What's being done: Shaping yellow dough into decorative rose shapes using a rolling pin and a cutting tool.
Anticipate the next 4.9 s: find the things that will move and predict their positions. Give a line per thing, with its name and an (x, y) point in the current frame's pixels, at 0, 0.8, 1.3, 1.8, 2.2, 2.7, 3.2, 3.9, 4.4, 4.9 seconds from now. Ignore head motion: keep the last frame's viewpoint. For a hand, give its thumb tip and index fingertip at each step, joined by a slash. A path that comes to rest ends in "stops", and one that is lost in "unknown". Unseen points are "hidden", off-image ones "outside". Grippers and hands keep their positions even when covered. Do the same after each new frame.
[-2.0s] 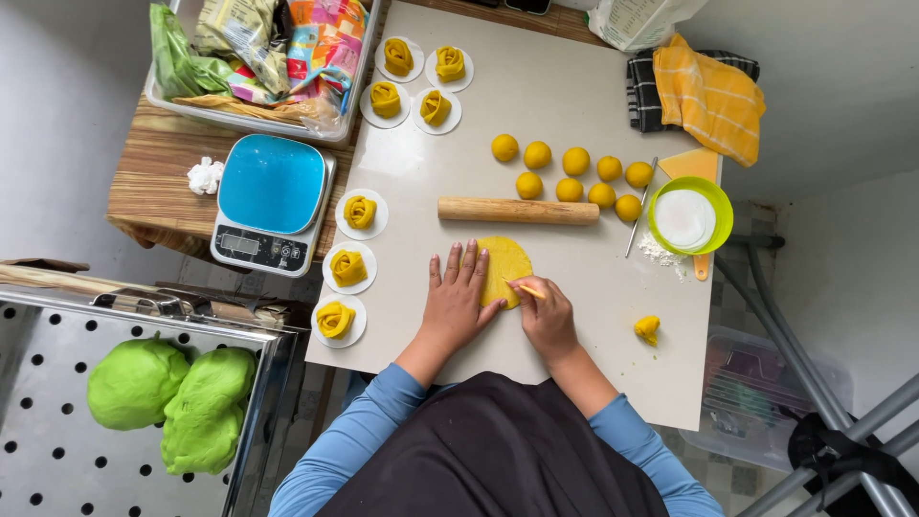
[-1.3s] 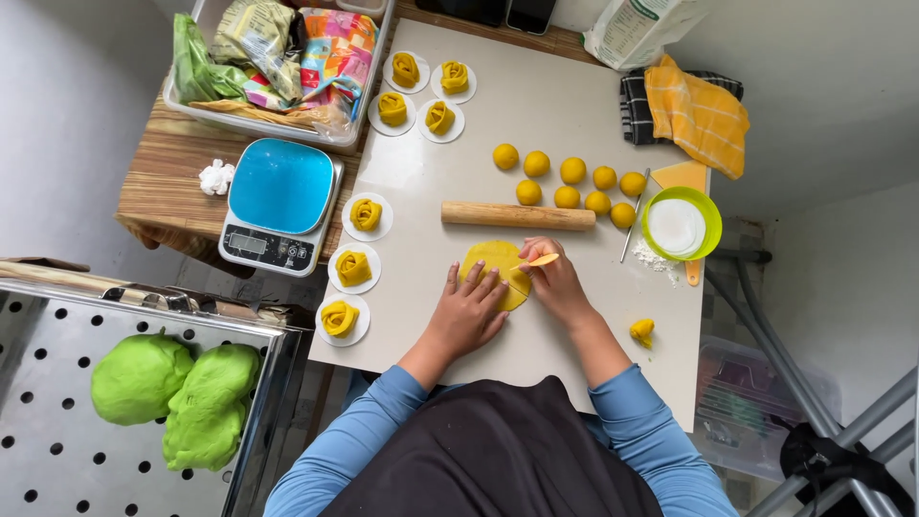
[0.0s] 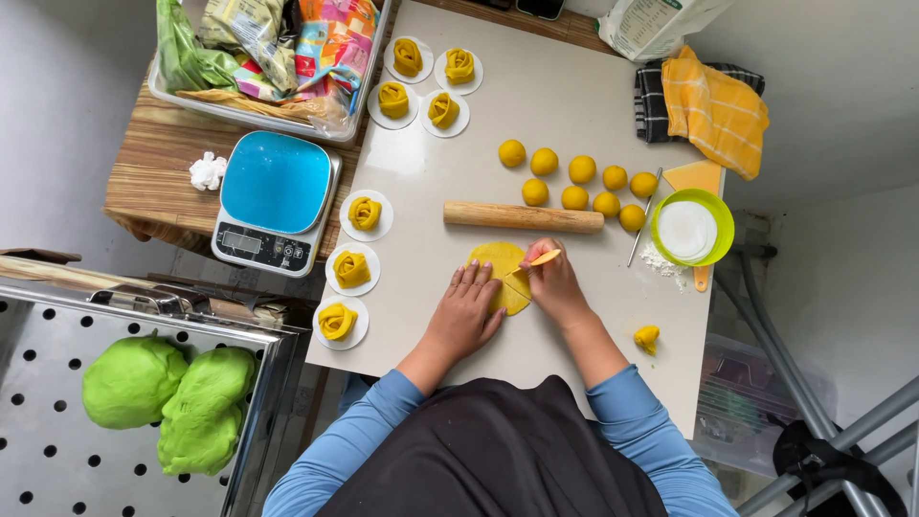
orange plastic dough scraper: (538, 261) (523, 247) (515, 246) (513, 244) (505, 219) (490, 260) (471, 259) (477, 263) (479, 264) (469, 255)
left hand: (506, 309)/(498, 282) (498, 303)/(483, 263) (498, 303)/(483, 261) (498, 302)/(482, 257) (498, 302)/(480, 256) (495, 283)/(483, 248) (488, 273)/(477, 262) (488, 271)/(478, 262) (492, 271)/(484, 259) (484, 261)/(473, 258)
right hand: (519, 262)/(532, 262) (504, 256)/(505, 231) (498, 256)/(501, 240) (497, 254)/(500, 242) (494, 230)/(494, 214) (478, 271)/(475, 250) (542, 284)/(559, 250) (582, 292)/(599, 274) (582, 292)/(597, 275) (577, 297)/(590, 278)

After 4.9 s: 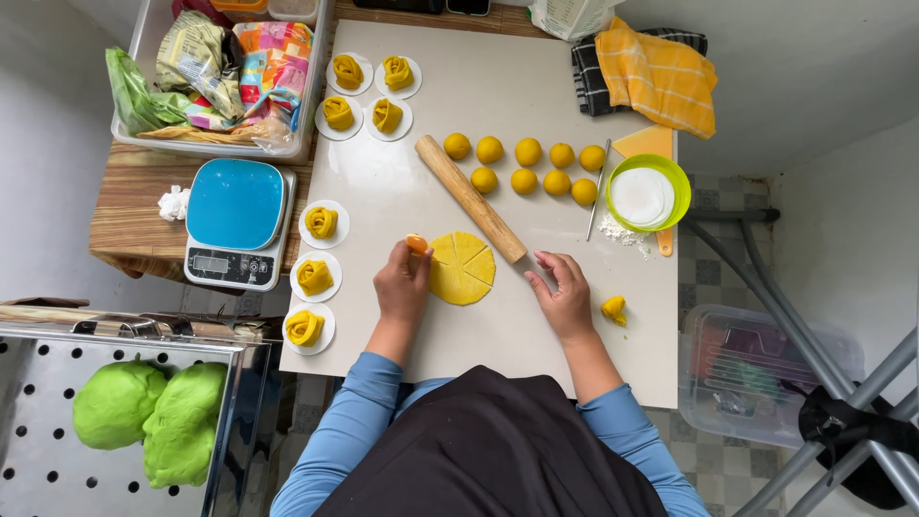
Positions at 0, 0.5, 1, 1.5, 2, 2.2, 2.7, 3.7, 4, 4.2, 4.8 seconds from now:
orange plastic dough scraper: (416, 247) (411, 271) (438, 268) (440, 270) (440, 277) (444, 287) (419, 331) (334, 332) stops
left hand: (429, 250)/(419, 249) (437, 273)/(430, 280) (447, 278)/(442, 284) (448, 279)/(443, 284) (448, 279)/(442, 287) (452, 282)/(446, 287) (440, 307)/(435, 312) (425, 265)/(419, 243) (437, 251)/(437, 241) (439, 251)/(439, 252) (440, 257)/(434, 248)
right hand: (527, 274)/(536, 254) (531, 270)/(539, 251) (533, 270)/(543, 252) (534, 269)/(542, 252) (532, 270)/(538, 253) (531, 272)/(538, 255) (527, 276)/(534, 259) (442, 245)/(446, 241) (444, 242)/(454, 243) (446, 242)/(456, 247) (448, 245)/(455, 251)

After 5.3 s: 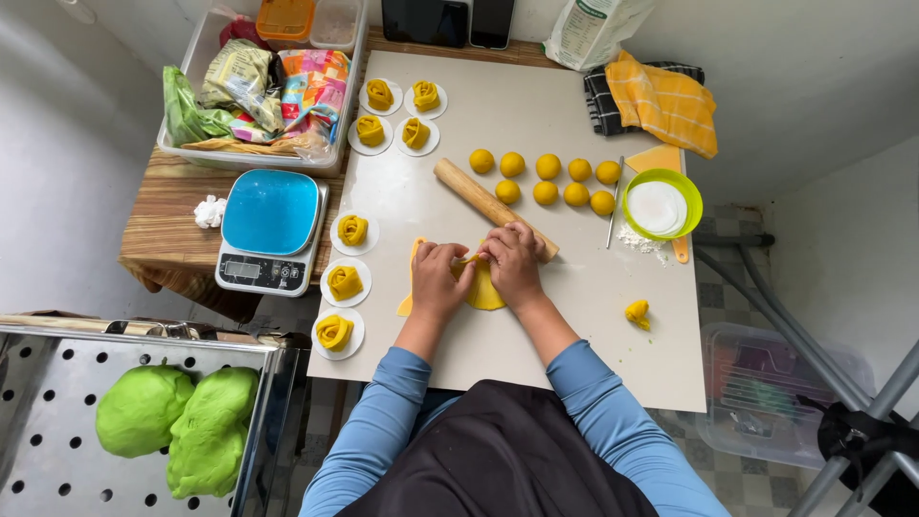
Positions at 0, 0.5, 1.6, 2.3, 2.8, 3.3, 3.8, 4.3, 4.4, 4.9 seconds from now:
left hand: (471, 262)/(464, 255) (468, 261)/(465, 263) (465, 265)/(463, 250) (474, 280)/(470, 273) (481, 281)/(473, 265) (479, 281)/(474, 276) (479, 279)/(477, 275) (476, 281)/(467, 269) (478, 282)/(466, 269) (479, 282)/(475, 260)

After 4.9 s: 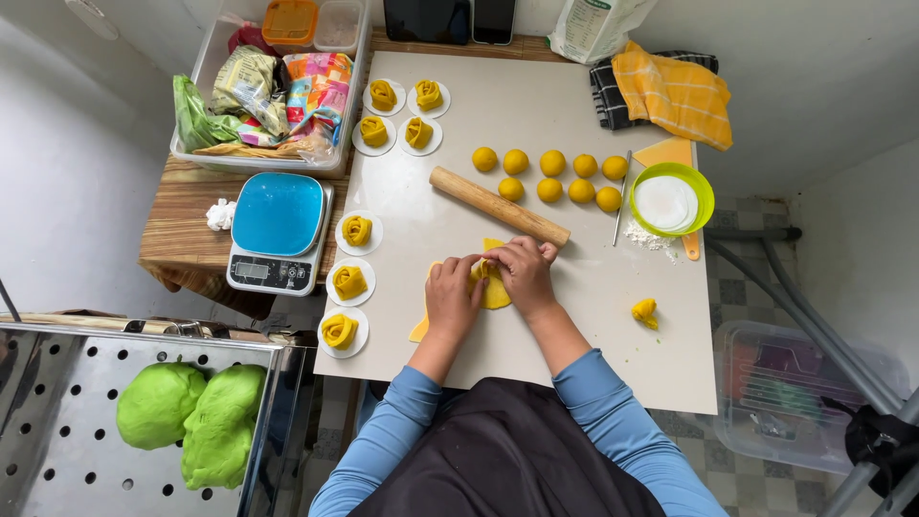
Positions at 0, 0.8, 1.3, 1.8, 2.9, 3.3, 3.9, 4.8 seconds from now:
right hand: (486, 256)/(486, 259) (485, 258)/(494, 257) (488, 260)/(496, 263) (492, 264)/(503, 259) (643, 323)/(652, 317) (651, 328)/(653, 326) (657, 327)/(652, 317) (587, 337)/(587, 328)

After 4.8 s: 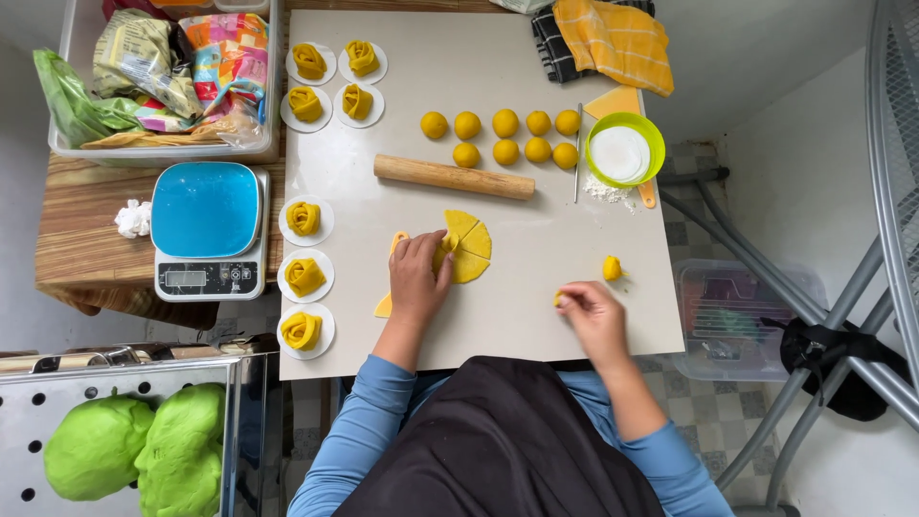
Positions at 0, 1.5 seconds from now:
tiny yellow dough piece: (560, 300) (552, 268)
right hand: (562, 298)/(561, 290) (562, 270)/(551, 262)

